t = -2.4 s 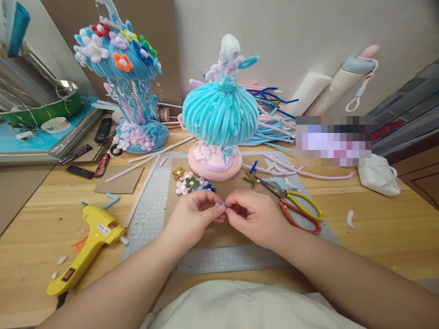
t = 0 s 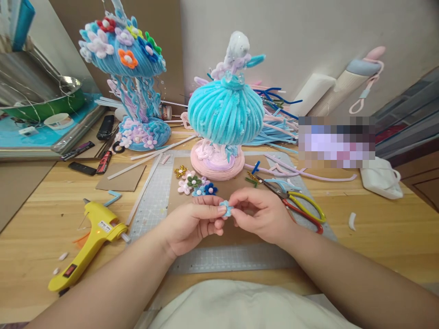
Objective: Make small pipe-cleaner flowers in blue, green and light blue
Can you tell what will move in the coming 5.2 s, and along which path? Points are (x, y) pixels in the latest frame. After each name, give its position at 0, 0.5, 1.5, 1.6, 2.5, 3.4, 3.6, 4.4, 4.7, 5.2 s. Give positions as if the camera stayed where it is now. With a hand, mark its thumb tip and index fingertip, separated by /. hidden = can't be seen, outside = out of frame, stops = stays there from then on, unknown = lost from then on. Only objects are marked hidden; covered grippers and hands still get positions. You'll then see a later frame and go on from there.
light blue pipe-cleaner flower: (226, 209) (226, 207) (225, 207) (224, 212) (225, 205) (224, 206) (225, 210) (229, 205) (224, 198) (225, 203)
left hand: (230, 211)/(230, 207) (230, 206)/(226, 201) (230, 207)/(226, 203) (230, 209)/(226, 201) (235, 206)/(226, 206) (230, 205)/(225, 205) (232, 202)/(226, 206) (234, 201)/(228, 203) (231, 197)/(226, 199) (227, 198)/(227, 202)
right hand: (231, 212)/(229, 211) (234, 211)/(230, 212) (234, 211)/(229, 214) (232, 213)/(226, 214) (229, 209)/(230, 213) (231, 210)/(231, 214) (233, 211)/(233, 217) (231, 201)/(233, 204) (230, 195)/(231, 200) (228, 204)/(230, 207)

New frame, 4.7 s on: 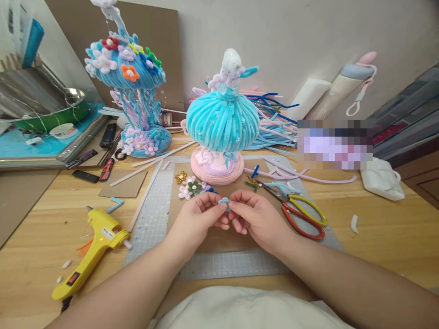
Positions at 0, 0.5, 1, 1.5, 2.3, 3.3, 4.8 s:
left hand: (230, 202)/(226, 204) (227, 203)/(227, 208) (235, 212)/(226, 213) (233, 205)/(228, 207) (228, 206)/(225, 210) (234, 209)/(226, 209) (228, 207)/(224, 207)
right hand: (230, 200)/(231, 205) (228, 209)/(231, 212) (233, 217)/(235, 224) (230, 208)/(234, 214) (232, 214)/(228, 209) (231, 208)/(232, 209) (227, 209)/(229, 215)

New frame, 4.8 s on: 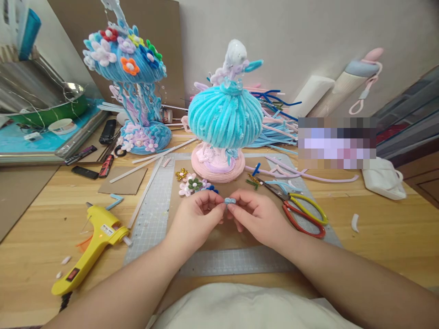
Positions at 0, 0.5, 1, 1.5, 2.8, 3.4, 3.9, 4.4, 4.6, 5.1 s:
left hand: (229, 205)/(225, 205) (225, 210)/(223, 213) (229, 203)/(222, 206) (225, 210)/(220, 215) (225, 211)/(223, 217) (230, 205)/(224, 207) (227, 209)/(224, 214) (231, 206)/(225, 208) (230, 207)/(227, 210) (226, 211)/(223, 215)

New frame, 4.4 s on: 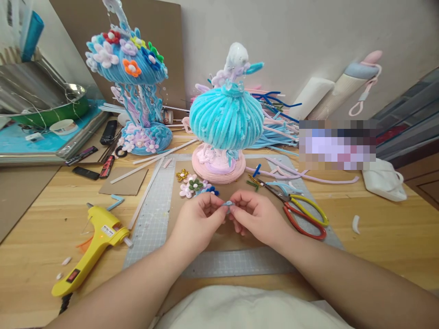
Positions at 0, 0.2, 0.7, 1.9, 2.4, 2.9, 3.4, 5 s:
light blue pipe-cleaner flower: (228, 207) (229, 207) (229, 210) (224, 203) (224, 221) stops
left hand: (232, 207)/(226, 209) (230, 208)/(227, 210) (227, 212)/(224, 216) (230, 203)/(225, 202) (222, 217)/(226, 223) (218, 200)/(221, 204) (222, 207)/(226, 215) (230, 218)/(234, 219)
right hand: (228, 208)/(230, 210) (228, 207)/(230, 210) (229, 212)/(234, 216) (228, 201)/(232, 211) (322, 144)/(320, 154) (298, 124)/(296, 130) (267, 113)/(262, 114) unknown

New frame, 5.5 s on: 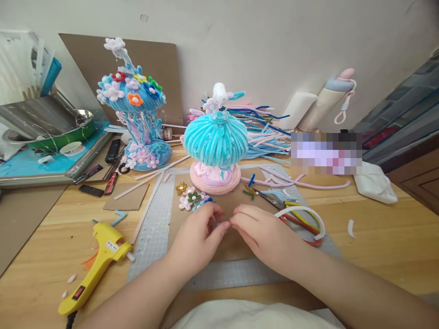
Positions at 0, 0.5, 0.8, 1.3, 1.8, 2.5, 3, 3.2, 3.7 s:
white pipe cleaner: (295, 209) (294, 206) (294, 198) (292, 220) (281, 215) (282, 217) (276, 212) stops
left hand: (226, 223)/(225, 223) (228, 224)/(227, 227) (230, 223)/(226, 227) (224, 215)/(217, 221) (224, 233)/(228, 239) (223, 233)/(228, 239) (220, 229)/(225, 236) stops
right hand: (240, 225)/(234, 231) (239, 223)/(233, 225) (242, 222)/(231, 220) (238, 219)/(230, 219) (238, 225)/(231, 228) (238, 222)/(230, 224) (236, 233)/(230, 235) (237, 224)/(229, 224) (235, 234)/(231, 238)

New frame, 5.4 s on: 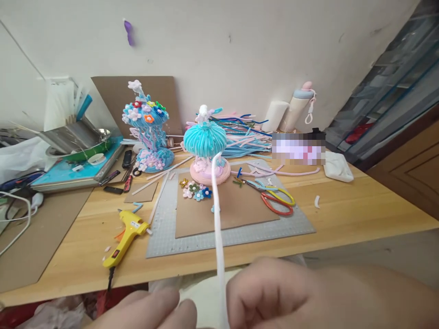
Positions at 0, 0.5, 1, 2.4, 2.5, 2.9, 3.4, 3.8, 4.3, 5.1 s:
white pipe cleaner: (218, 233) (194, 230) (171, 223) (179, 209) (184, 211) (189, 213) (186, 216) (176, 222) (179, 231) (253, 189)
right hand: outside (199, 313)/(207, 302) (188, 261)/(194, 264) (210, 213)/(209, 225) (206, 219)/(209, 238) (210, 232)/(211, 238) (203, 239)/(211, 241) (212, 244)/(211, 246) (218, 211)/(215, 215) (226, 215)/(226, 221)

